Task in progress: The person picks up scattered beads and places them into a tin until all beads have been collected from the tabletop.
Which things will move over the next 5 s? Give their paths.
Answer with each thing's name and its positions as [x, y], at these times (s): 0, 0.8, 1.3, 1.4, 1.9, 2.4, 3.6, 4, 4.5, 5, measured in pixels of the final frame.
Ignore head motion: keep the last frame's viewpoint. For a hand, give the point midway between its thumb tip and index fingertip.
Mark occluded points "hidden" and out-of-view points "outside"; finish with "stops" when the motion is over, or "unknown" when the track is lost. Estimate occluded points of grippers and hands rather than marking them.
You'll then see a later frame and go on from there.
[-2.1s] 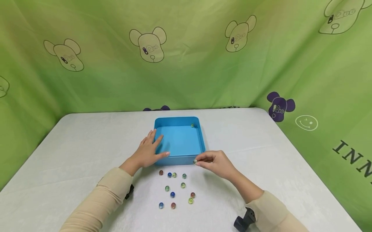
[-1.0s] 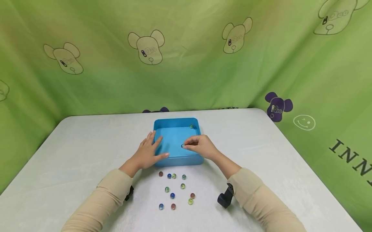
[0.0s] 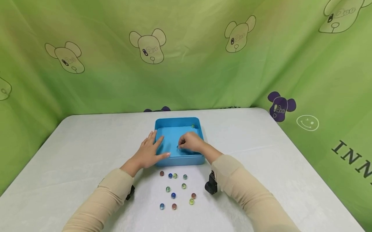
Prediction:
green glass marble: [178, 147] [179, 147] [189, 129] stops
right hand: [188, 147] [188, 147] [191, 145] [192, 146] [196, 152] [203, 158] [204, 189] [205, 193] [203, 195] [202, 197]

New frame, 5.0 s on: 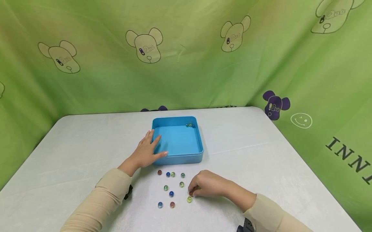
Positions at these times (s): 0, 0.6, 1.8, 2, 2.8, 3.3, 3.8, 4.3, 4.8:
reddish-brown glass marble: [191, 194] [191, 193] [189, 177] [188, 174] [188, 163] [186, 156] [182, 153] [180, 148] [179, 146]
right hand: [200, 195] [200, 194] [198, 178] [197, 175] [198, 164] [196, 158] [193, 153] [190, 148] [189, 146]

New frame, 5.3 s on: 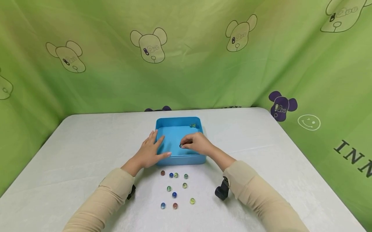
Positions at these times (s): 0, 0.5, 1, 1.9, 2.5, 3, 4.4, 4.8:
right hand: [190, 146] [190, 147] [190, 149] [195, 146] [199, 148] [202, 152] [203, 197] [201, 202]

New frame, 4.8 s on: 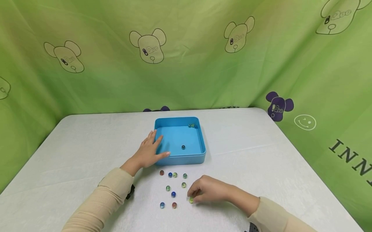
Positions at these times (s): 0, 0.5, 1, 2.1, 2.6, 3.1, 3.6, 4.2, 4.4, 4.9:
yellow-green glass marble: [191, 200] [191, 202] [190, 201] [189, 170] [186, 155] [182, 146] [179, 144] [177, 145] stops
right hand: [200, 201] [198, 202] [199, 201] [199, 170] [196, 155] [192, 145] [187, 143] stops

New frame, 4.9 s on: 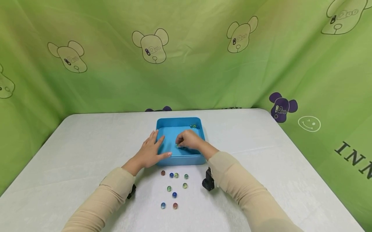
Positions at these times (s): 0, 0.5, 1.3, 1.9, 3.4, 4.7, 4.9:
yellow-green glass marble: [178, 146] [178, 146] [195, 128] stops
right hand: [187, 145] [188, 145] [194, 144] [198, 151] [197, 174] [194, 177] [194, 177]

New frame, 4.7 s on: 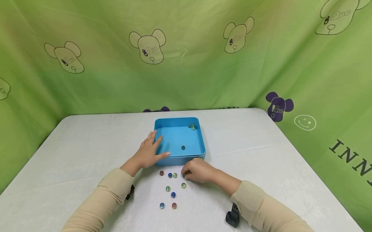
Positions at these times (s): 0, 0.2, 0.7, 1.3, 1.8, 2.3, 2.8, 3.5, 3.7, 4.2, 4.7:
teal-green glass marble: [184, 176] [184, 176] [182, 174] [181, 169] [182, 164] [181, 153] [180, 146] [175, 145] stops
right hand: [192, 177] [193, 176] [192, 175] [190, 170] [190, 164] [190, 154] [190, 146] [184, 145] stops

